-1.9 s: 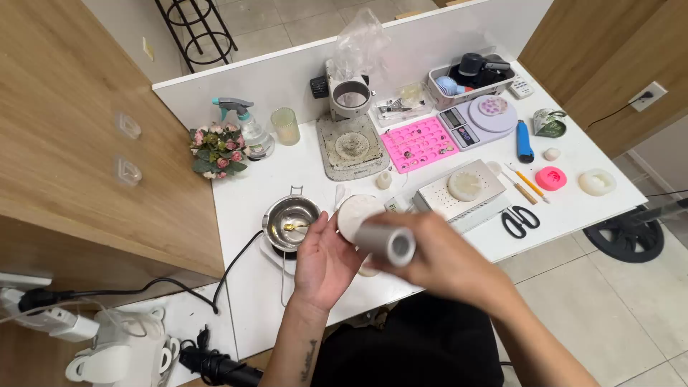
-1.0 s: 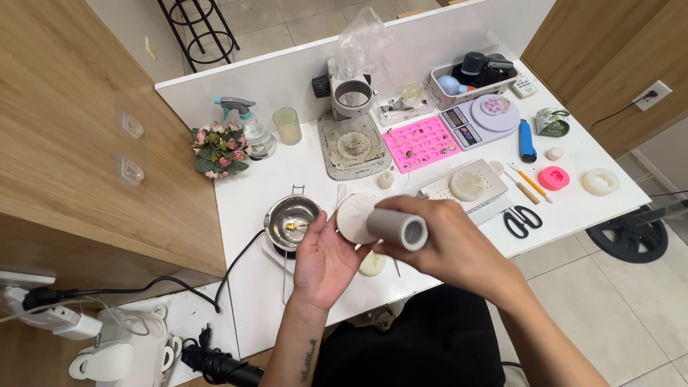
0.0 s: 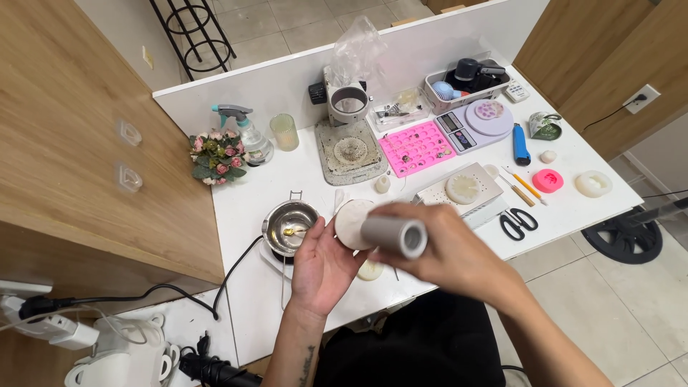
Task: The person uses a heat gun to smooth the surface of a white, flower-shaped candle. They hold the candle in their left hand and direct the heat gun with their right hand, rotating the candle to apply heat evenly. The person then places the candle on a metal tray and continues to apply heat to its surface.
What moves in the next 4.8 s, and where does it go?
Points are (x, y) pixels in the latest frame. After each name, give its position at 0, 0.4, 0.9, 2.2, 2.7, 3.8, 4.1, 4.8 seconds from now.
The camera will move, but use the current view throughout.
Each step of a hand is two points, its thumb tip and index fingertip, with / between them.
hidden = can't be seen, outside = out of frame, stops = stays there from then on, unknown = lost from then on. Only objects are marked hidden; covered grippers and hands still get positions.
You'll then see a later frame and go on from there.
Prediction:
gray handheld heat gun: (394, 235) (392, 242) (395, 235) (383, 250) (394, 249) (399, 237) (399, 244) (398, 246)
right hand: (373, 264)/(370, 224) (374, 271)/(365, 229) (374, 262)/(374, 224) (365, 273)/(365, 233) (370, 269)/(376, 231) (373, 253)/(383, 215) (372, 259)/(383, 221) (372, 261)/(385, 224)

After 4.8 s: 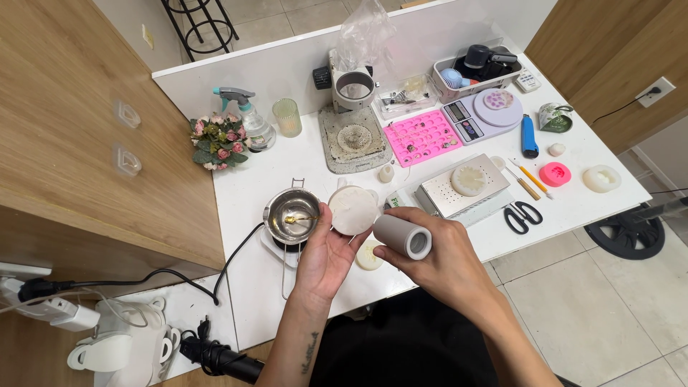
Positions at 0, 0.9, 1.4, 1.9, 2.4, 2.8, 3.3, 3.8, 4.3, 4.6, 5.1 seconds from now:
gray handheld heat gun: (403, 238) (405, 229) (405, 225) (404, 225) (409, 210) (413, 210) (409, 214) (399, 223) (392, 229) (386, 230) (397, 222)
round white silicone flower mold: (353, 210) (352, 209) (353, 210) (352, 210) (360, 218) (368, 231) (368, 238) (351, 204) (351, 213) (355, 211) (361, 214)
left hand: (320, 205)/(347, 195) (320, 205)/(348, 196) (320, 204)/(348, 196) (318, 204)/(348, 197) (337, 208)/(360, 199) (346, 213)/(370, 206) (357, 209)/(374, 211) (323, 197)/(340, 187) (329, 198)/(349, 193) (326, 201)/(348, 197) (331, 203)/(354, 199)
right hand: (376, 252)/(390, 215) (379, 245)/(390, 209) (379, 243)/(391, 205) (378, 243)/(391, 206) (383, 226)/(390, 195) (390, 225)/(391, 194) (390, 229)/(388, 200) (375, 238)/(383, 212) (365, 243)/(372, 210) (361, 245)/(365, 214) (372, 236)/(376, 206)

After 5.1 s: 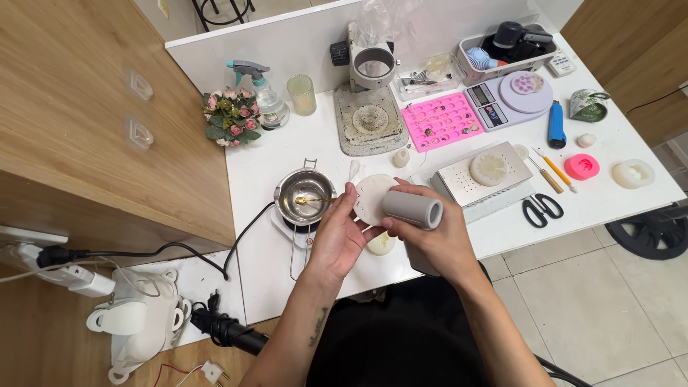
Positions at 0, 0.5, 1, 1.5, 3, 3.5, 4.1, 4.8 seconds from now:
gray handheld heat gun: (413, 210) (418, 214) (414, 210) (414, 213) (399, 222) (401, 225) (398, 225) (407, 227)
left hand: (345, 185)/(368, 183) (352, 187)/(368, 186) (343, 187)/(362, 185) (344, 184)/(364, 185) (341, 189)/(358, 186) (335, 187)/(358, 178) (340, 195)/(361, 196) (361, 203)/(348, 188)
right hand: (386, 223)/(392, 192) (392, 229)/(396, 196) (383, 214)/(395, 190) (383, 219)/(395, 192) (372, 229)/(386, 194) (372, 233)/(383, 203) (370, 236)/(379, 202) (376, 235)/(386, 198)

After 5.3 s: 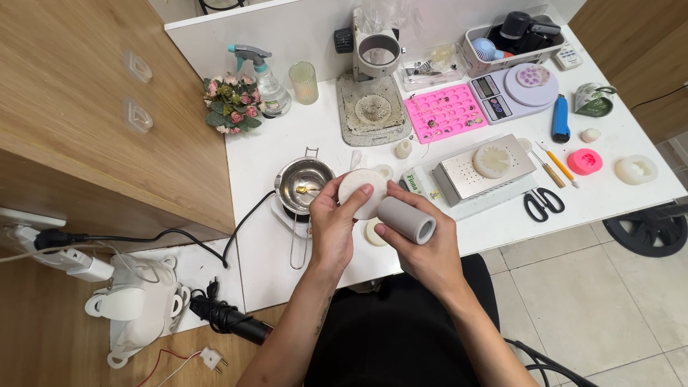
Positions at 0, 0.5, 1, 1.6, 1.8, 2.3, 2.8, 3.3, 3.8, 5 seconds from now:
gray handheld heat gun: (406, 219) (407, 220) (408, 217) (404, 227) (417, 219) (412, 226) (417, 217) (408, 192) (382, 181) (429, 311)
round white silicone flower mold: (362, 193) (363, 194) (370, 185) (363, 185) (362, 186) (365, 186) (361, 186) (333, 193) (306, 239) (310, 230)
left hand: (366, 187)/(360, 173) (362, 183)/(359, 173) (339, 178)/(357, 165) (332, 177)/(354, 165) (332, 178)/(352, 168) (334, 179)/(354, 167) (331, 177)/(350, 166) (304, 189)/(321, 177) (277, 245)/(290, 230) (281, 229)/(299, 217)
right hand: (377, 229)/(386, 190) (376, 229)/(385, 191) (377, 224)/(389, 191) (376, 240)/(384, 203) (386, 229)/(395, 197) (384, 238)/(393, 205) (390, 233)/(407, 207) (416, 209)/(402, 176) (394, 188)/(375, 172) (450, 325)/(392, 291)

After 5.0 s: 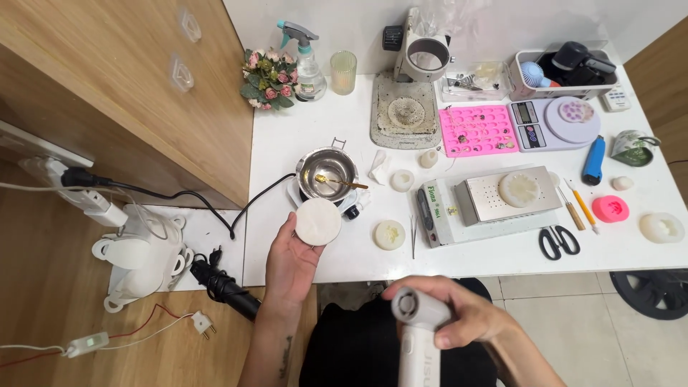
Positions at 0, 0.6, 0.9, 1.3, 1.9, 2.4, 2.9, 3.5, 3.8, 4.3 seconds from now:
gray handheld heat gun: (420, 328) (360, 116) (349, 120) stops
round white silicone flower mold: (317, 221) (294, 255) (279, 296) (304, 261) (442, 212) (446, 217) (414, 221) (421, 215) (423, 223) (416, 225)
left hand: (290, 214)/(309, 206) (262, 253)/(283, 240) (250, 301)/(268, 285) (274, 261)/(292, 248) (429, 189)/(446, 186) (443, 188)/(453, 195) (411, 178)/(425, 187) (412, 180)/(429, 193) (415, 187)/(429, 198) (422, 187)/(434, 201)
right hand: (439, 347)/(387, 300) (376, 117)/(359, 108) (364, 112)/(345, 109) (375, 108)/(348, 97) (475, 210)/(462, 208) (473, 220)/(461, 217) (439, 205)/(418, 215) (450, 200)/(433, 206) (455, 204)/(429, 203) (444, 202)/(422, 208)

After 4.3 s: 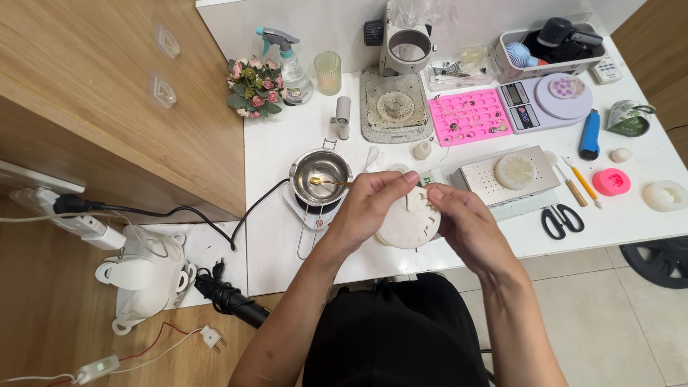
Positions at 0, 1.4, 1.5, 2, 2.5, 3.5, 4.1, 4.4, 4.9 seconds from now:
round white silicone flower mold: (410, 217) (420, 191) (416, 199) (418, 213) (419, 191) (433, 191) (446, 176) (481, 186) (429, 205)
cream flower-shaped candle: (409, 218) hidden hidden (418, 213) (417, 210) (415, 204) (420, 193) (399, 190) (363, 189)
left hand: (410, 179)/(425, 191) (384, 187)/(412, 188) (384, 186)/(404, 191) (385, 185)/(414, 191) (384, 173)/(414, 179) (405, 172)/(429, 172) (401, 174)/(425, 165) (371, 170)/(410, 161) (336, 174)/(373, 160)
right hand: (435, 192)/(415, 199) (452, 183)/(437, 182) (446, 192)/(436, 188) (456, 197)/(431, 195) (424, 211)/(433, 190) (423, 217)/(434, 180) (442, 192)/(458, 161) (507, 191)/(500, 180) (452, 211)/(437, 197)

